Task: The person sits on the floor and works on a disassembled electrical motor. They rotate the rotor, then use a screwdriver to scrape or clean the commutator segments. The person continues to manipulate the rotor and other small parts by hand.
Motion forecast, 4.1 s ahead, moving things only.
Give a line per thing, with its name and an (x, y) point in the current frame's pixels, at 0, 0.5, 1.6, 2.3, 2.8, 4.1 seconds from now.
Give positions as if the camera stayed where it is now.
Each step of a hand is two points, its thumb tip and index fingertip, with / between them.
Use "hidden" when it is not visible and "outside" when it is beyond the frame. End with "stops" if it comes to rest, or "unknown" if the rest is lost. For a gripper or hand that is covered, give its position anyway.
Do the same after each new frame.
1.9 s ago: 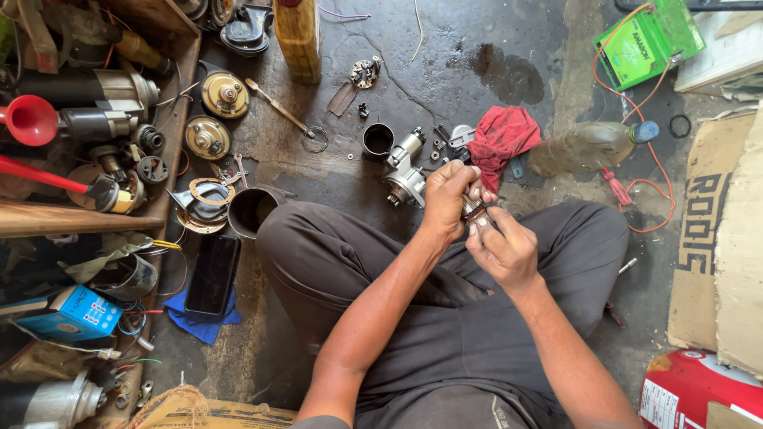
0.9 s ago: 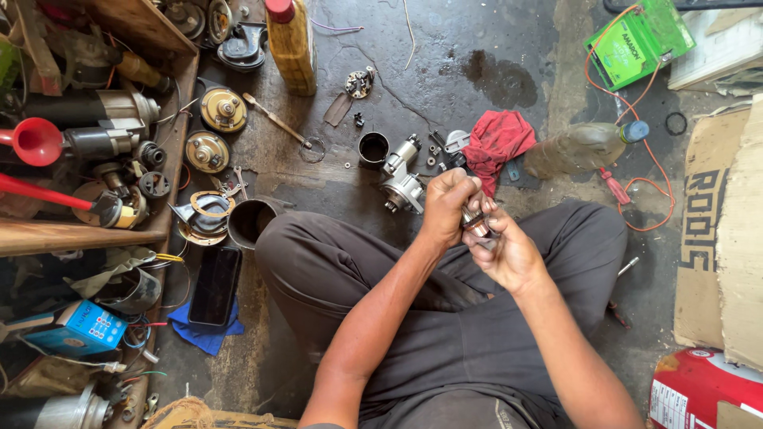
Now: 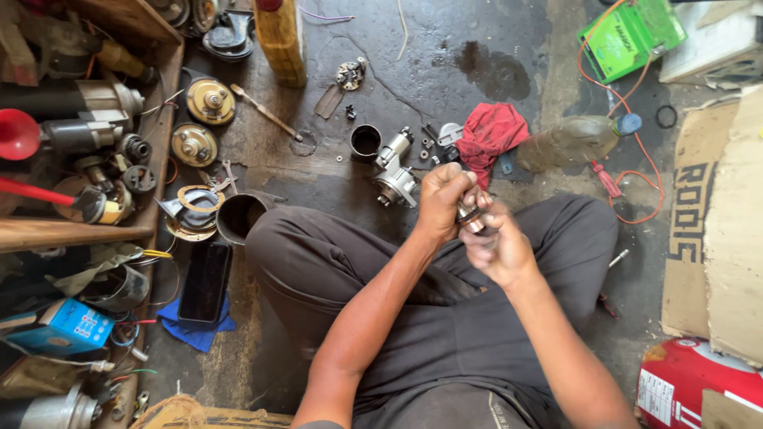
motor rotor with copper commutator: (467, 213) (466, 211) (467, 216) (464, 211) (467, 239) (429, 158)
left hand: (472, 173)/(459, 191) (472, 173)/(457, 190) (475, 172)/(461, 197) (466, 173)/(456, 194) (459, 184)/(448, 220) (424, 129)/(432, 135)
right hand: (487, 213)/(489, 211) (486, 213)/(485, 209) (482, 219)/(485, 215) (477, 224)/(483, 225) (478, 212)/(472, 201) (493, 181)/(505, 180)

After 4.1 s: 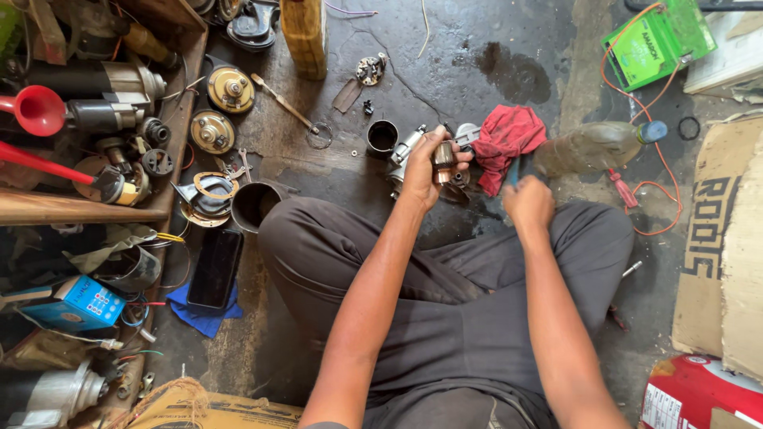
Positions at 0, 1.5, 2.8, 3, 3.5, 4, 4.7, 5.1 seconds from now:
motor rotor with copper commutator: (444, 157) (455, 178) stops
flat blue scraper blade: (513, 174) (491, 231) (482, 226) (477, 231) (478, 234) (475, 237) (485, 237) (484, 234)
left hand: (440, 128)/(448, 135) (464, 149)/(464, 155) (465, 153)/(465, 160) (463, 151)/(465, 156) (466, 149)/(467, 155) stops
right hand: (506, 184)/(518, 185) (478, 224)/(482, 204) (469, 215)/(472, 209) (464, 220)/(466, 213) (468, 223)/(473, 217) (466, 224)/(469, 215) (473, 223)/(479, 217) (472, 220)/(478, 214)

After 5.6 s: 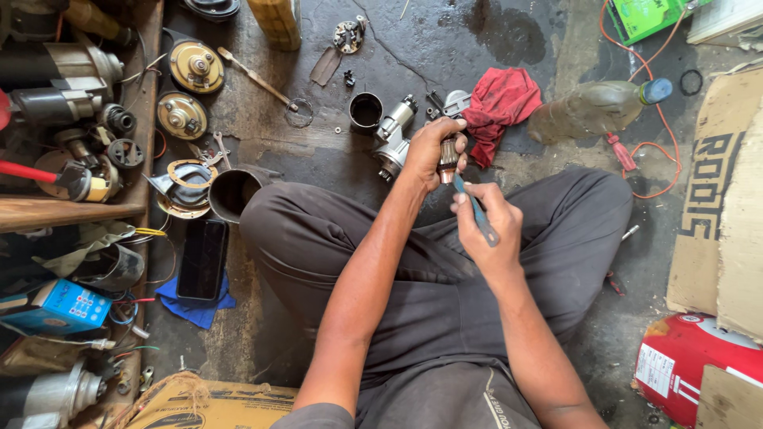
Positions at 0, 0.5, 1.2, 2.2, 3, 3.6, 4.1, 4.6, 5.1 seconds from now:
flat blue scraper blade: (476, 210) (476, 213) (476, 209) (483, 207) (484, 207) (500, 207) (487, 208) (485, 211) (479, 214)
left hand: (459, 121)/(458, 128) (456, 115)/(456, 124) (456, 117)/(457, 126) (456, 112)/(458, 123) (461, 117)/(460, 130) (453, 114)/(456, 125) (453, 103)/(461, 124) (463, 109)/(464, 128) (458, 108)/(462, 125)
right hand: (463, 193)/(467, 186) (464, 197)/(470, 190) (463, 193)/(465, 187) (469, 191)/(475, 184) (468, 187)/(473, 181) (481, 193)/(485, 182) (475, 195)/(478, 183) (472, 198)/(475, 188) (467, 199)/(470, 189)

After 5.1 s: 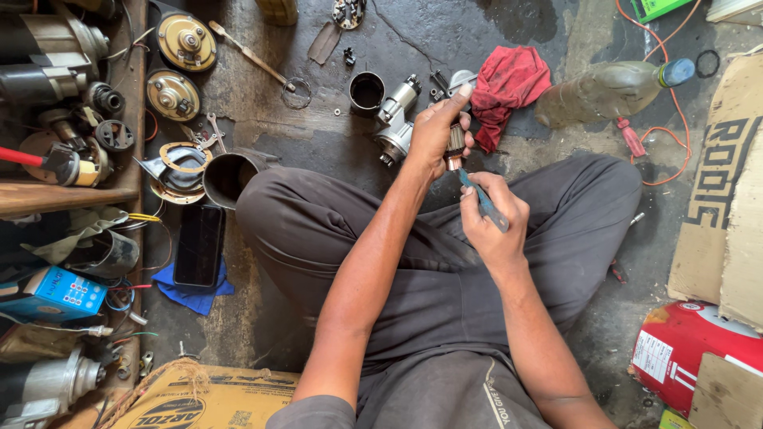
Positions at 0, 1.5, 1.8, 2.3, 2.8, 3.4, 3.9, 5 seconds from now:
flat blue scraper blade: (483, 200) (482, 202) (489, 199) (486, 197) (486, 195) (482, 194) (498, 203) (492, 196)
left hand: (463, 89)/(467, 107) (459, 84)/(461, 104) (459, 83)/(455, 113) (460, 86)/(458, 113) (458, 88)/(452, 117) (459, 89)/(457, 115) (453, 80)/(442, 118) (457, 84)/(444, 121)

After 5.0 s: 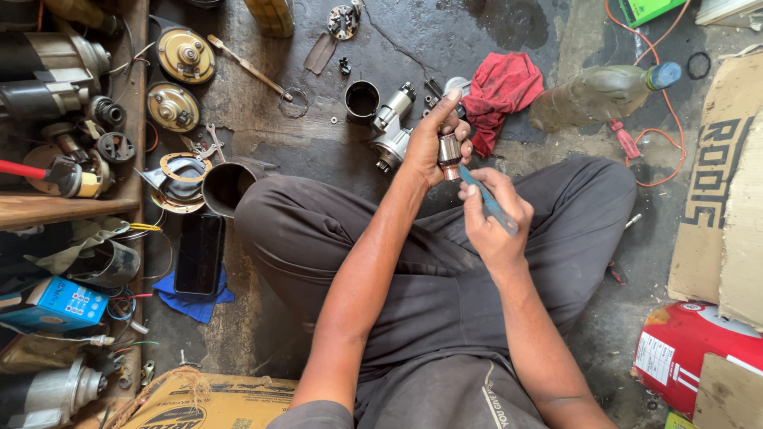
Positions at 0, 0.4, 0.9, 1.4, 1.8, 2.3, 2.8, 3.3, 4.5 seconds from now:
motor rotor with copper commutator: (449, 150) (444, 146) (453, 155) (451, 158) (420, 156) (411, 155) (396, 144) (397, 146) (392, 139)
flat blue scraper blade: (488, 200) (487, 209) (512, 198) (478, 193) (451, 188) (451, 187) (441, 170) (436, 173) (430, 166)
left hand: (451, 91)/(440, 128) (442, 88)/(434, 125) (474, 113)/(446, 135) (463, 146)/(453, 129) (396, 166)/(425, 131) (414, 142)/(420, 136) (403, 127)/(406, 126) (403, 131)/(405, 130) (400, 126)/(406, 120)
right hand: (473, 184)/(477, 173) (474, 190)/(478, 181) (488, 180)/(491, 170) (448, 175)/(453, 175) (421, 175)/(425, 170) (436, 177)/(434, 162) (430, 165)/(433, 151) (425, 166)/(427, 154) (421, 158)/(422, 149)

